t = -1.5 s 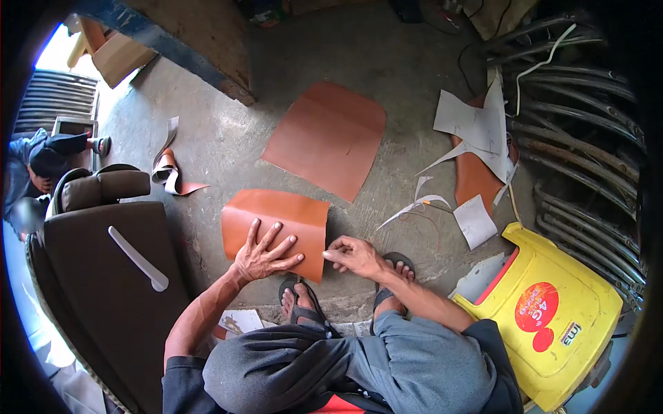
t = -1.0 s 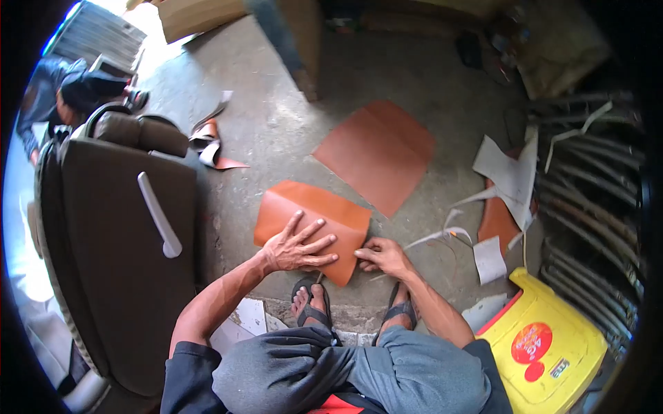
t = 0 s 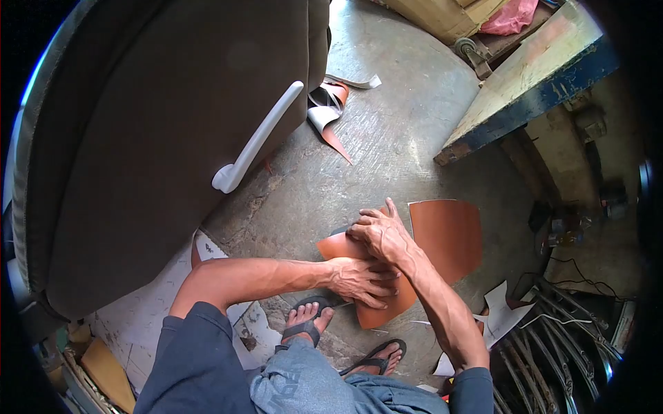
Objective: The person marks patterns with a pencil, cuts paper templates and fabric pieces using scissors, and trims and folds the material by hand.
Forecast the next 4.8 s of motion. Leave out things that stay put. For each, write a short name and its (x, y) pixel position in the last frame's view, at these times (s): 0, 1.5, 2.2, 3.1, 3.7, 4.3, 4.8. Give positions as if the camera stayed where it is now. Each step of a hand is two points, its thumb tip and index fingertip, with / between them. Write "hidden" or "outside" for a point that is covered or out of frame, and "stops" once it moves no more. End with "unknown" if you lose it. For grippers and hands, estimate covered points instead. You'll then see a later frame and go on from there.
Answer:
orange leather panel with white backing: (371, 279) (385, 271) (384, 270) (384, 271) (384, 272) (371, 261) (385, 271)
orange-handled scissors: hidden hidden (489, 330) (457, 346) (431, 337) (422, 331) (427, 319)
large white-backed leather offcut: (499, 317) (499, 317) (462, 287) stops
small white wad: hidden hidden hidden hidden (434, 342) (425, 336) (432, 324)
right hand: (361, 236)/(353, 232) (510, 366)/(520, 368) (447, 324)/(456, 314) (457, 343)/(460, 336) (424, 346)/(430, 336) (413, 348)/(429, 326) (426, 334)/(422, 322)

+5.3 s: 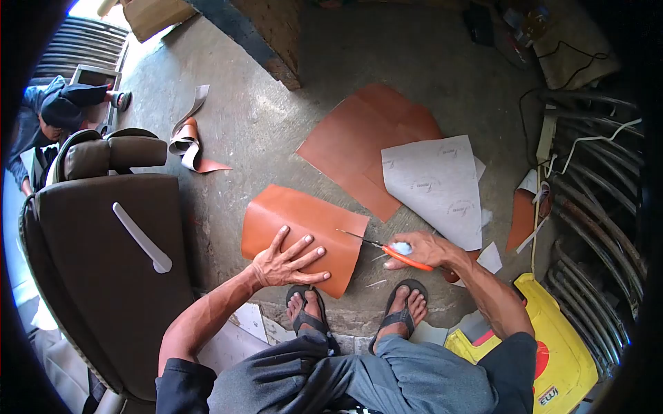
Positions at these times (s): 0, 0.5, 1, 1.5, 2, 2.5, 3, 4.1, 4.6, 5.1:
orange leather panel with white backing: (305, 236) (304, 237) (302, 233) (298, 232) (294, 234) (294, 231) (296, 229) (300, 244) (300, 238) (243, 207)
orange-handled scissors: (386, 249) (383, 246) (372, 241) (359, 235) (347, 230) (329, 223) (311, 216) (347, 208) (495, 195) (491, 226)
large white-backed leather offcut: (436, 187) (436, 187) (436, 187) (436, 187) (436, 187) (436, 187) (436, 187) (436, 187) (530, 188) (510, 199)
small white wad: (400, 248) (400, 246) (391, 241) (379, 233) (371, 228) (356, 222) (334, 214) (362, 214) (387, 219) (416, 225)
left hand: (306, 274)/(329, 273) (305, 274)/(329, 274) (304, 272)/(328, 274) (305, 273)/(328, 275) (302, 273)/(327, 274) (304, 275)/(327, 274) (305, 274)/(328, 275) (308, 272)/(331, 274) (307, 271)/(329, 264) (240, 231)/(257, 218)
right hand: (386, 270)/(392, 253) (384, 266)/(388, 245) (373, 263)/(378, 243) (358, 255)/(369, 239) (346, 252)/(358, 233) (326, 245)/(342, 226) (307, 234)/(325, 216) (345, 226)/(358, 204) (491, 201)/(506, 192) (418, 233)/(423, 228)

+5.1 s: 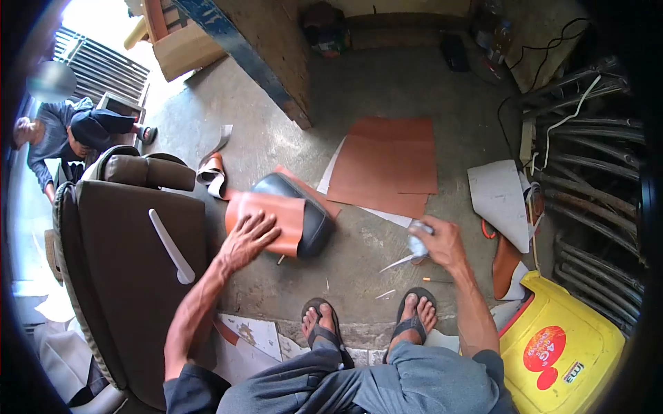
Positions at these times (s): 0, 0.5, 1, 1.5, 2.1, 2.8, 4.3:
orange leather panel with white backing: (265, 221) (326, 300) (327, 271) (358, 269) (359, 258) (357, 256) (362, 252)
black headrest: (295, 214) (295, 214) (295, 214) (278, 215) (242, 187) stops
small white wad: (417, 238) (244, 150) (238, 122) stops
left hand: (262, 243)/(277, 231) (312, 312)/(312, 301) (312, 287)/(316, 261) (304, 271)/(305, 247) (337, 279)/(334, 258) (374, 262)/(359, 238) (379, 263)/(365, 236)
right hand: (412, 229)/(418, 227) (200, 118)/(215, 76) (351, 283)/(347, 256) (365, 306)/(360, 300) (369, 251)/(367, 236) (369, 247)/(364, 232) (492, 232)/(503, 216)

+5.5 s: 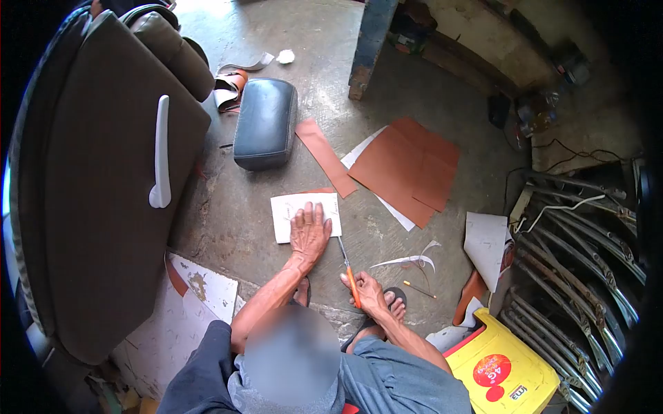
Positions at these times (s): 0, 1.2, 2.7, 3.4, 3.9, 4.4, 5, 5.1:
orange-handled scissors: (349, 273) (345, 266) (340, 254) (341, 249) (347, 252) (345, 265) stops
left hand: (329, 223)/(317, 203) (332, 240)/(333, 236) (330, 245)/(331, 240) (326, 250)/(327, 247) (323, 255)/(324, 251) (313, 264)/(314, 254) (322, 247)/(322, 240) (320, 251)/(322, 244)
right hand: (340, 277)/(351, 285) (334, 265)/(347, 274) (330, 249)/(339, 263) (332, 245)/(337, 259) (339, 250)/(344, 262) (338, 271)/(348, 279) stops

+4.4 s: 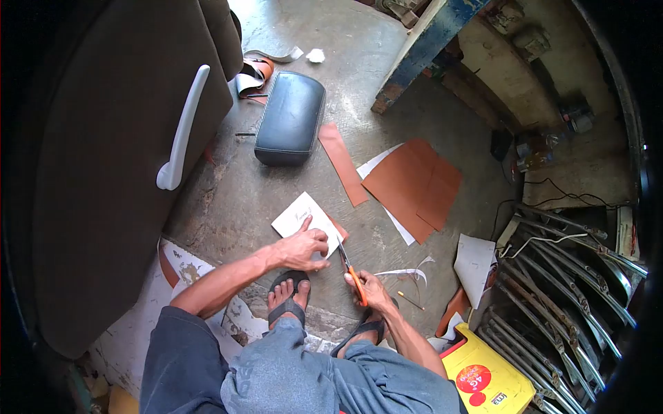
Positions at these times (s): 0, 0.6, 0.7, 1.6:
left hand: (321, 268)/(322, 258) (329, 252)/(331, 245) (327, 255)/(330, 249) (323, 261)/(328, 256)

